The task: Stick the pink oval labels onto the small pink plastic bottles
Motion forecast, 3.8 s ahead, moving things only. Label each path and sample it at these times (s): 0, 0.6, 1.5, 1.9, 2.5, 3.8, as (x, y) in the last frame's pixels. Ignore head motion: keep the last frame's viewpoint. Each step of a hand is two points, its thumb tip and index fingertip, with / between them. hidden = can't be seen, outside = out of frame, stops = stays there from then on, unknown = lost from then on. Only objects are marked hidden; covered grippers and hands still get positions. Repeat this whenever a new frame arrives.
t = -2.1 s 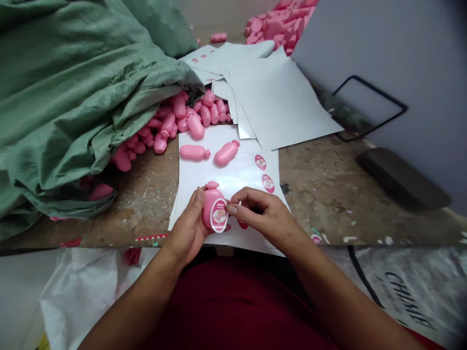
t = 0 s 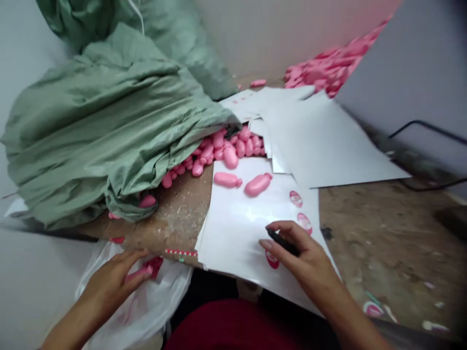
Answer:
small pink plastic bottle: (228, 180) (234, 172) (260, 219) (259, 218) (260, 219) (266, 223)
thin black picking tool: (283, 242) (304, 254) (292, 249) (295, 251) (297, 252) (325, 246)
pink oval label: (272, 258) (272, 258) (272, 258) (272, 258) (272, 258) (285, 250)
left hand: (150, 268)/(151, 255) (232, 184)/(237, 177) (269, 218)/(265, 214) (264, 215)/(264, 213) (266, 216)/(266, 214) (277, 222)/(271, 210)
right hand: (262, 238)/(268, 232) (295, 248)/(290, 248) (283, 242)/(281, 245) (288, 244)/(286, 246) (287, 245)/(284, 246) (298, 239)/(299, 245)

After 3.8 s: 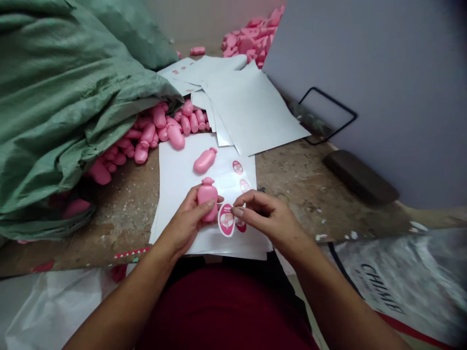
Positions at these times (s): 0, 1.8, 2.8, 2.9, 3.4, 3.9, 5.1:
small pink plastic bottle: (208, 200) (101, 290) hidden hidden hidden hidden hidden
small pink plastic bottle: (205, 160) (205, 160) (225, 188) (223, 191) (218, 193) stops
thin black picking tool: (254, 207) (251, 203) (260, 219) (259, 218) (254, 220) stops
left hand: (218, 196)/(214, 186) (114, 286)/(120, 258) (234, 196)/(227, 180) (236, 198)/(226, 184) (227, 192)/(221, 184) (225, 190)/(221, 184) (223, 189)/(221, 185)
right hand: (234, 208)/(237, 212) (232, 205)/(241, 202) (252, 213)/(251, 215) (251, 214)/(249, 216) (247, 213)/(246, 217) (246, 213)/(245, 216) (241, 215)/(249, 221)

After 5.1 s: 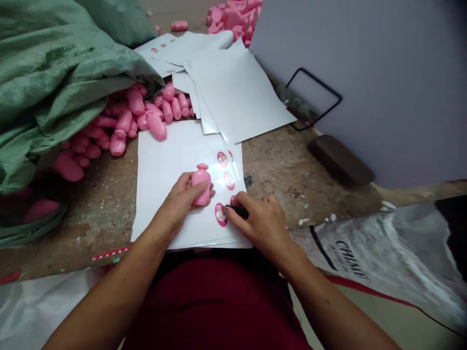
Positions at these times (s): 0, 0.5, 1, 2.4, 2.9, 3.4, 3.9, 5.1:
small pink plastic bottle: (201, 186) (201, 186) (201, 186) (209, 209) (102, 275) hidden hidden hidden
small pink plastic bottle: hidden hidden hidden hidden hidden hidden (116, 142) (209, 186)
thin black picking tool: (239, 211) (240, 212) (263, 198) (242, 199) (240, 198) (225, 203) (260, 184) (245, 204)
pink oval label: (221, 214) (221, 214) (235, 207) (212, 214) hidden hidden hidden hidden
left hand: (207, 181)/(206, 177) (207, 181)/(205, 177) (208, 186)/(204, 177) (223, 215)/(218, 189) (123, 281)/(136, 252) (105, 190)/(111, 182) (121, 148)/(120, 143) (214, 184)/(213, 175)
right hand: (226, 207)/(235, 212) (229, 207)/(232, 211) (243, 197)/(254, 207) (222, 198)/(226, 193) (216, 204)/(227, 195) (209, 205)/(215, 201) (260, 181)/(256, 193) (237, 199)/(237, 204)

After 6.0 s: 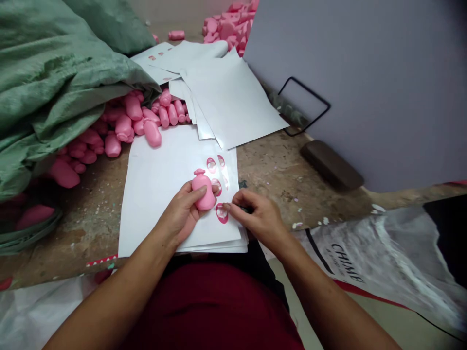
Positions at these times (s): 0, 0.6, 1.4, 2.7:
small pink plastic bottle: (203, 191) (211, 206) stops
thin black picking tool: (244, 207) (245, 201) (239, 199) (240, 203)
pink oval label: (222, 213) (215, 214) (212, 211) (211, 214)
left hand: (207, 185)/(207, 179) (194, 179)/(219, 186) (193, 183)/(218, 185) (196, 186)/(214, 186)
right hand: (226, 204)/(237, 211) (219, 201)/(227, 208) (217, 199)/(225, 207) (217, 203)/(225, 210)

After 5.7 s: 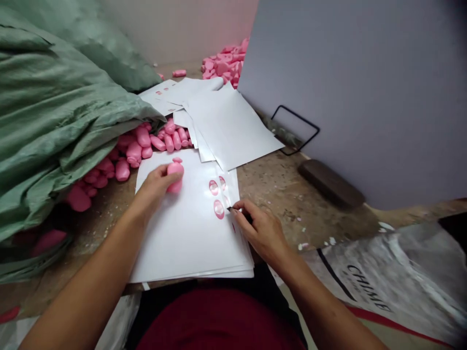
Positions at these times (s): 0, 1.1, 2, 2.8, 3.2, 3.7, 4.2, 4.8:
small pink plastic bottle: (174, 176) (199, 199) (199, 199) (198, 200) (198, 200) (200, 202) (205, 224) (207, 223)
thin black picking tool: (243, 213) (231, 207) (232, 206) (233, 209) (232, 208) (247, 207) (236, 217) (240, 216)
pink oval label: (219, 209) (219, 209) (219, 209) (219, 209) (217, 212) (221, 216) (208, 232) (209, 229)
left hand: (185, 171)/(179, 168) (206, 191)/(203, 188) (205, 192)/(203, 189) (205, 192)/(202, 189) (206, 191)/(204, 188) (211, 196)/(207, 190) (191, 197)/(216, 203) (218, 221)/(214, 204)
right hand: (234, 211)/(232, 212) (225, 203)/(225, 208) (225, 204)/(225, 207) (227, 205)/(227, 208) (221, 205)/(226, 207) (231, 206)/(241, 215) (216, 218)/(222, 225) (221, 214)/(225, 220)

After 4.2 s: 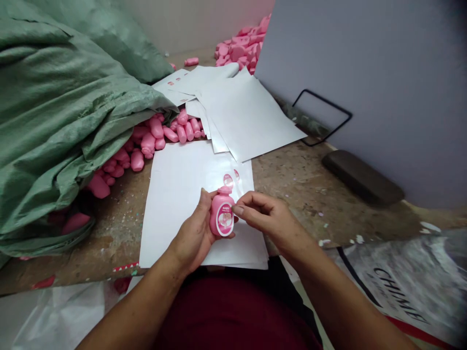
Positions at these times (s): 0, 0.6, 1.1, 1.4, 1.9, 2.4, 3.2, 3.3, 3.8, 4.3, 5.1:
small pink plastic bottle: (221, 213) (222, 212) (194, 229) (86, 299) hidden hidden hidden hidden hidden hidden hidden
small pink plastic bottle: hidden hidden hidden hidden (143, 143) (171, 168) (222, 184) (227, 192) (228, 195) (227, 195) (223, 198)
thin black picking tool: (254, 207) (257, 207) (251, 208) (249, 205) (240, 222) (254, 179) (245, 177) (244, 177) (241, 176) stops
pink oval label: (225, 220) (225, 217) (193, 235) hidden hidden hidden hidden hidden hidden hidden hidden
left hand: (207, 185)/(232, 193) (234, 211)/(229, 195) (204, 248)/(200, 216) (96, 303)/(103, 281) (151, 150)/(150, 148) (175, 168)/(165, 160) (220, 191)/(227, 185) (222, 196)/(233, 194) (220, 197)/(236, 194) (218, 198)/(234, 194) (217, 202)/(232, 198)
right hand: (232, 207)/(238, 215) (237, 204)/(241, 211) (232, 211)/(240, 200) (231, 212)/(239, 199) (223, 220)/(226, 214) (247, 177)/(242, 180) (240, 176)/(237, 176) (240, 175)/(236, 176) (237, 174)/(235, 177) stops

